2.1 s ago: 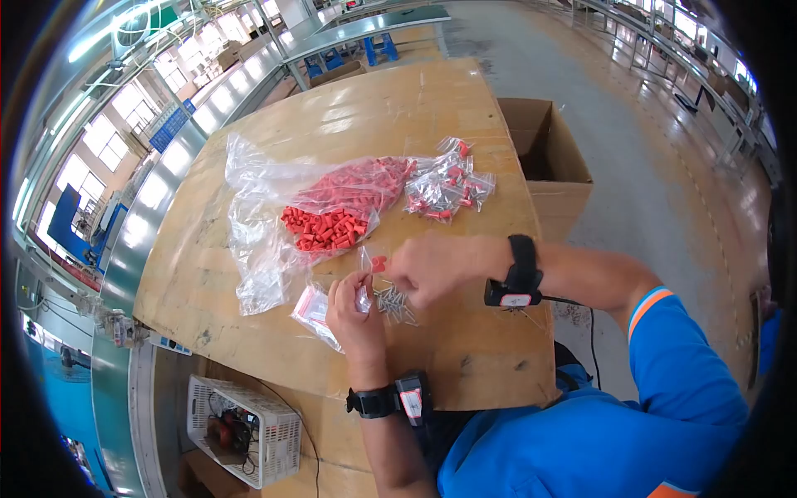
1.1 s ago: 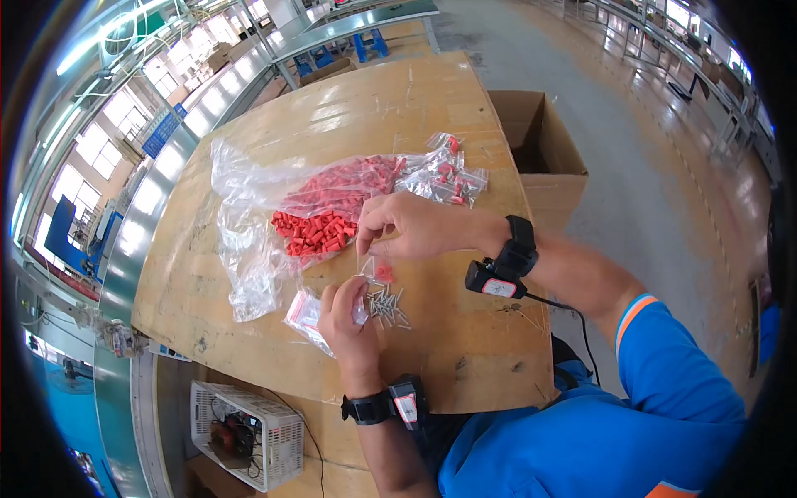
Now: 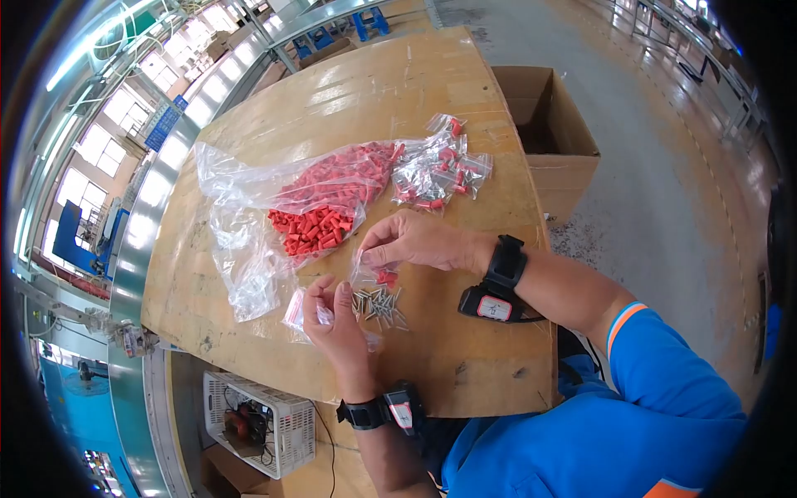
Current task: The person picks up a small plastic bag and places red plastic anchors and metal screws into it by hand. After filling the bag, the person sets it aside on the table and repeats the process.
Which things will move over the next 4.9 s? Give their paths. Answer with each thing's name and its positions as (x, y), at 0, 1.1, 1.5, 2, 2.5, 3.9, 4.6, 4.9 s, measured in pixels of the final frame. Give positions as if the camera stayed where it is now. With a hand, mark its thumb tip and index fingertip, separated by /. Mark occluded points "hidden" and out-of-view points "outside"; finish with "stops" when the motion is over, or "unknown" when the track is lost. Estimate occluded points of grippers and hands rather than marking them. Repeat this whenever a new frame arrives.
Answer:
small clear zip bag: (374, 269) (370, 281) (371, 285) (373, 279) (375, 283) (381, 210) hidden hidden
bunch of empty clear zip bags: (339, 324) (344, 322) (344, 318) (345, 321) (347, 320) (353, 332) (332, 330) (335, 322)
left hand: (340, 283)/(335, 279) (349, 281)/(350, 279) (351, 280)/(354, 281) (351, 279)/(354, 278) (352, 281)/(356, 283) (311, 292)/(324, 283) (285, 308)/(295, 286) (285, 312)/(293, 287)
right hand: (366, 260)/(361, 262) (361, 264)/(358, 265) (357, 271)/(359, 274) (364, 263)/(362, 262) (363, 267)/(364, 268) (380, 178)/(380, 188) (348, 334)/(369, 331) (360, 319)/(371, 319)

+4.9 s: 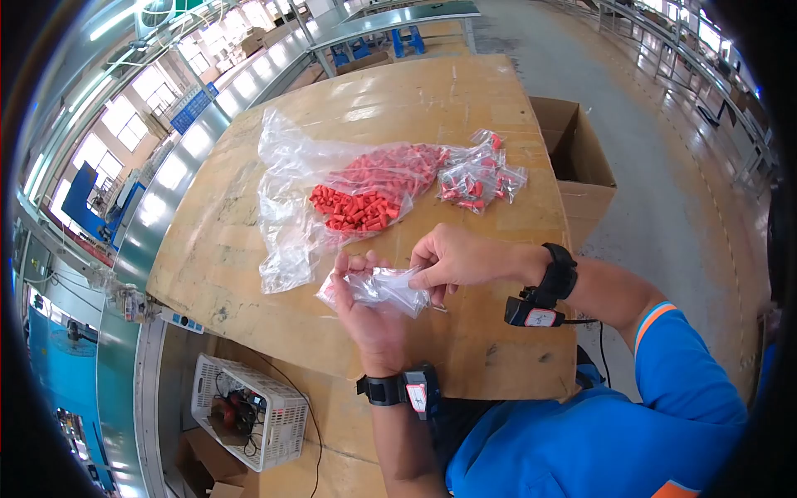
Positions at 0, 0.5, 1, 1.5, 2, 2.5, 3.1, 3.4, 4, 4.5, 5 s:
small clear zip bag: hidden hidden hidden (398, 237) (392, 259) (414, 258) (416, 242) (413, 261) (410, 252) (411, 259) (409, 262)
bunch of empty clear zip bags: (385, 289) (377, 278) (382, 279) (382, 293) (365, 285) (371, 279) (375, 282) (379, 286) (387, 280) stops
left hand: (333, 276)/(345, 254) (348, 265)/(361, 238) (361, 262)/(362, 241) (350, 267)/(361, 255) (382, 253)/(388, 255) (390, 253)/(396, 257) (393, 259)/(395, 271) (401, 260)/(396, 276) (408, 257)/(402, 259) (412, 261)/(403, 266) (405, 266)/(399, 268)
right hand: (414, 285)/(422, 288) (391, 269)/(395, 273) (394, 274)/(405, 268) (408, 235)/(416, 235) (405, 267)/(403, 260) (410, 245)/(409, 246) (412, 228)/(410, 228) (413, 241)/(411, 243) (410, 244)/(406, 245) (416, 251)/(411, 250) (414, 252)/(408, 251)

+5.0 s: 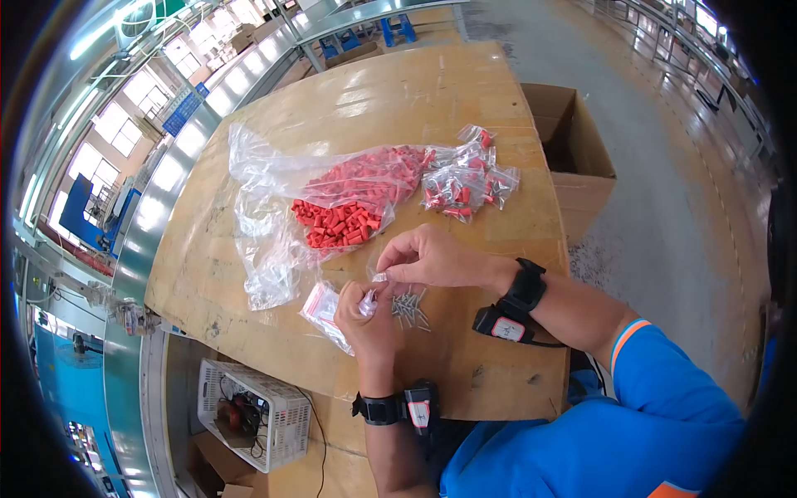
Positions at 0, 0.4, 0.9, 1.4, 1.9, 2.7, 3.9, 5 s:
small clear zip bag: (389, 284) (394, 283) (396, 287) (399, 285) (367, 284) (384, 285) (365, 280) (392, 284)
bunch of empty clear zip bags: (367, 303) (364, 300) (366, 296) (355, 318) (345, 315) (372, 315) (342, 318) (370, 319)
few red plastic anchors: (406, 275) (406, 275) (406, 275) (406, 275) (406, 275) hidden (375, 291) (403, 295)
left hand: (385, 286)/(379, 289) (385, 278)/(379, 278) (384, 282)/(378, 287) (373, 288)/(363, 287) (358, 291)/(361, 297) (380, 295)/(372, 297) (352, 293)/(354, 298) (390, 297)/(382, 297)
right hand: (392, 276)/(386, 273) (393, 273)/(394, 271) (401, 284)/(403, 283) (402, 278)/(406, 282) (403, 257)/(407, 258) (407, 266)/(400, 258) (426, 298)/(414, 290) (396, 279)/(392, 266)

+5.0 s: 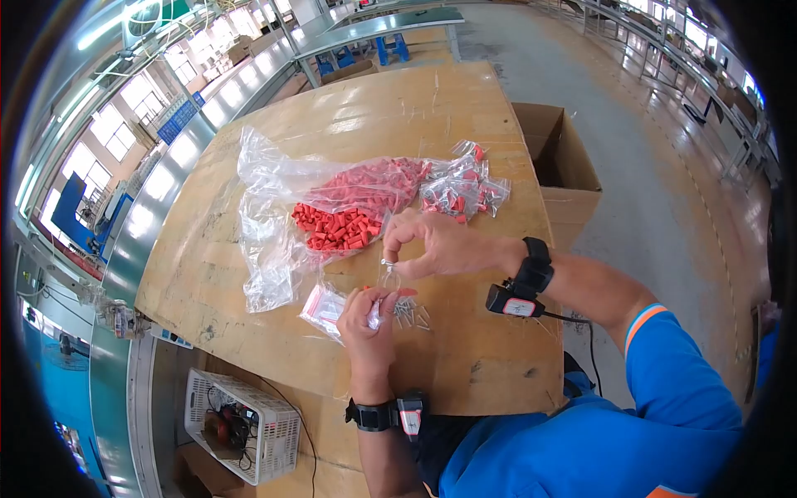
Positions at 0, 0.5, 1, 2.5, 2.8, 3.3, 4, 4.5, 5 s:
small clear zip bag: (395, 281) (394, 282) hidden hidden hidden (390, 268) (383, 290) (369, 275) (381, 282)
bunch of empty clear zip bags: (374, 315) (372, 314) hidden (388, 269) (390, 268) (354, 294) (344, 302) (330, 304) (341, 305)
few red plastic anchors: (406, 291) (403, 292) hidden hidden hidden (397, 275) (382, 282) (370, 286) (379, 294)
left hand: (393, 294)/(384, 295) (389, 293)/(382, 294) (374, 296)/(374, 286) (397, 267)/(386, 266) (393, 271)/(386, 269) (374, 282)/(374, 284) (368, 282)/(369, 289) (350, 279)/(354, 278) (362, 283)/(367, 284)
right hand: (400, 273)/(396, 263) (401, 270)/(390, 263) (376, 269)/(366, 263) (380, 252)/(388, 260) (378, 247)/(384, 255) (378, 234)/(377, 241) (388, 290)/(389, 282) (380, 271)/(382, 268) (378, 271)/(374, 267)

